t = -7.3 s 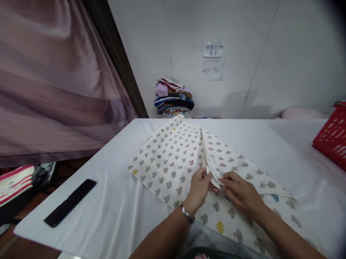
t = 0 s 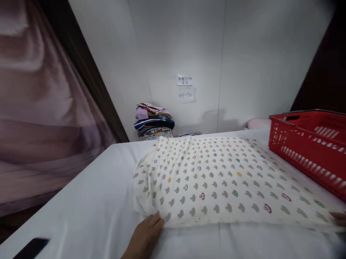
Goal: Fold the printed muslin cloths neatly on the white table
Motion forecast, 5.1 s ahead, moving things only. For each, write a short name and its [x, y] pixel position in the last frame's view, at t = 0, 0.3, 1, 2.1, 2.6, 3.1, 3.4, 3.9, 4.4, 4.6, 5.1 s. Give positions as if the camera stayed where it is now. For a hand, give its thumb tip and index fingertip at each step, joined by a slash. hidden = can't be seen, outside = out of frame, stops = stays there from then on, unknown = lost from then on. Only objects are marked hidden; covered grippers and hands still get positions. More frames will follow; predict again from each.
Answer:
cream mushroom-print muslin cloth: [219, 176] [216, 176] [199, 176] [184, 173] [192, 172] [187, 174] [182, 175] stops
left hand: [160, 227]/[165, 226] [161, 223]/[168, 220] [149, 207]/[155, 199] [95, 198]/[100, 192] [136, 177]/[134, 178] [114, 194]/[111, 196] [115, 189]/[115, 189] [120, 204]/[124, 198] [108, 204]/[109, 199] [108, 204]/[110, 202] [90, 198]/[91, 200]

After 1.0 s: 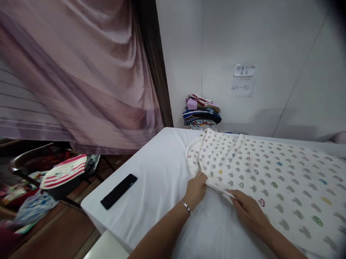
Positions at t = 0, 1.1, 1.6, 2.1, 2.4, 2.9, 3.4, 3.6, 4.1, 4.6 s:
cream mushroom-print muslin cloth: [268, 176] [243, 167] [247, 169] [241, 170] [239, 168] [240, 168] [239, 169] [239, 169] [241, 167] [233, 170]
left hand: [203, 184]/[208, 180] [161, 161]/[163, 157] [187, 156]/[186, 156] [172, 162]/[169, 163] [174, 159]/[173, 159] [177, 171]/[179, 168] [168, 168]/[168, 165] [168, 168]/[168, 167] [160, 159]/[160, 161] [168, 173]/[166, 174]
right hand: [233, 197]/[225, 193] [227, 212]/[221, 208] unknown

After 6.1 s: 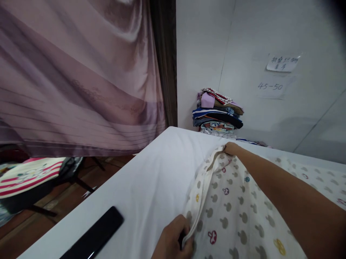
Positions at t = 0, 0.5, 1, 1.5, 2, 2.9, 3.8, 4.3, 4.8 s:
cream mushroom-print muslin cloth: [259, 212] [263, 204] [247, 208] [247, 214] [245, 211] [244, 212] [234, 210] [240, 218] [239, 216]
left hand: [188, 242]/[185, 240] [187, 235]/[183, 237] [165, 210]/[160, 219] [163, 211]/[158, 220] [181, 239]/[178, 243] [177, 234]/[175, 236] [161, 216]/[158, 223] [156, 218]/[154, 222] [155, 218]/[153, 222]
right hand: [221, 149]/[222, 146] [226, 141]/[230, 142] [207, 141]/[206, 138] [201, 156]/[201, 153] [203, 155]/[196, 153] [204, 155]/[200, 155] [197, 149]/[195, 149] [195, 159]/[193, 153] [199, 155]/[202, 149]

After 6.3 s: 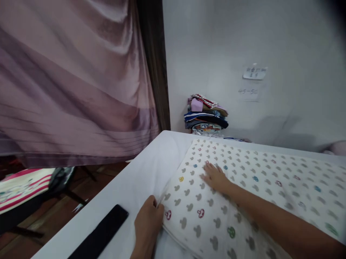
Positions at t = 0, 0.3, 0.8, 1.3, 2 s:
cream mushroom-print muslin cloth: [265, 183] [292, 213] [328, 235] outside outside
left hand: [158, 206]/[156, 211] [159, 203]/[156, 208] [162, 204]/[159, 205] outside outside
right hand: [202, 175]/[203, 165] outside/[262, 228] outside outside outside

